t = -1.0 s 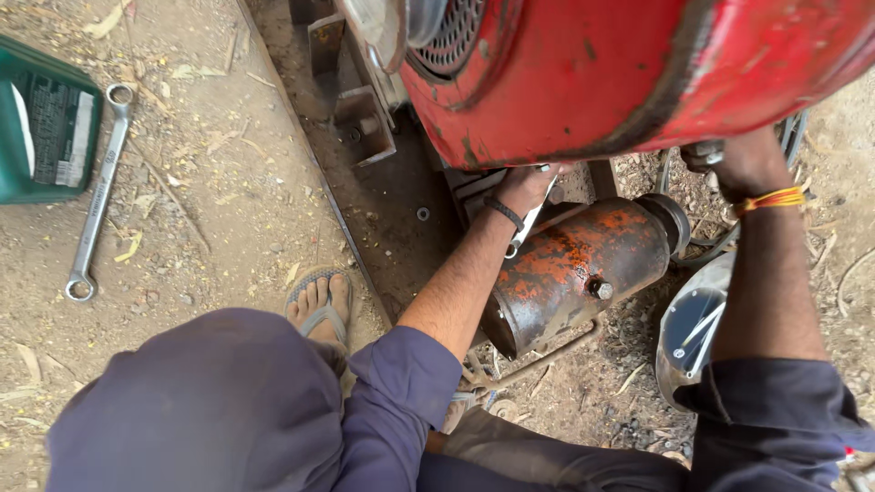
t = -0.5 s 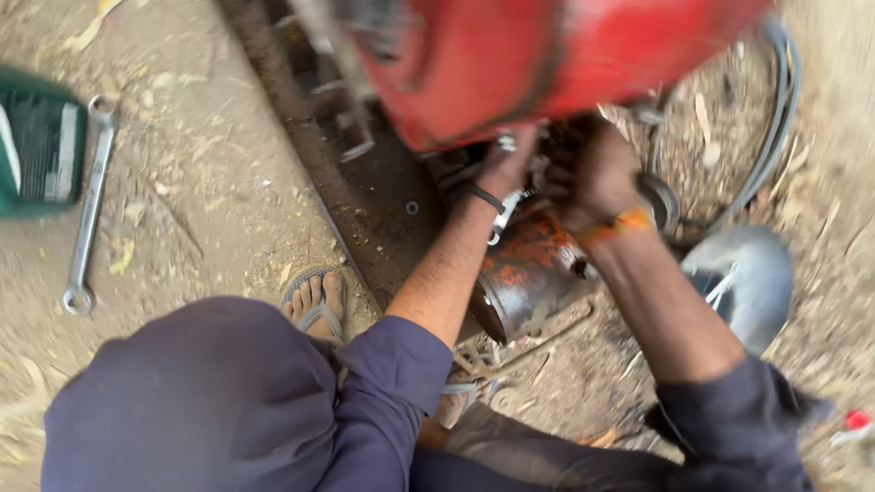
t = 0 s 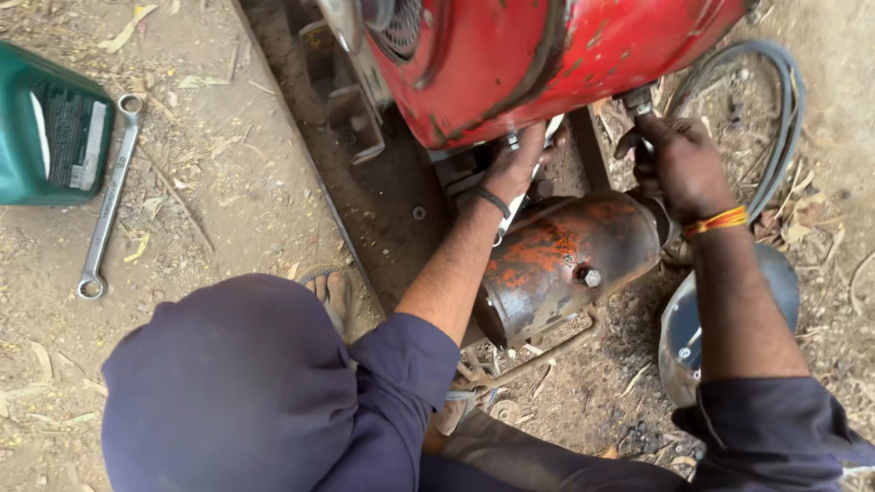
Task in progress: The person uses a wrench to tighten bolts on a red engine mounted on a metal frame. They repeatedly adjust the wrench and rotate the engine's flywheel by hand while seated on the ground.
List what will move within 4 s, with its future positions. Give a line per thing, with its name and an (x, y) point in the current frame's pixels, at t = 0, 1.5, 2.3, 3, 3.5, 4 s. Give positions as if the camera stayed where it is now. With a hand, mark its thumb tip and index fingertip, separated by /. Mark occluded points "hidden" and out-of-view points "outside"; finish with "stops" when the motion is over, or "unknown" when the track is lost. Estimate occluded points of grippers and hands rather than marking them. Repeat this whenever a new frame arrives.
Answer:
dark metal wrench: (644, 145) hidden (662, 125) hidden hidden (643, 146)
left hand: (541, 104)/(554, 86) (617, 115)/(613, 97) (595, 117)/(577, 138) (614, 131)/(605, 87) (569, 104)/(557, 73) (595, 122)/(598, 103)
right hand: (647, 119)/(631, 149) (613, 122)/(598, 155) (663, 116)/(674, 126) (616, 136)/(623, 130) (631, 164)/(636, 173) (634, 112)/(641, 112)

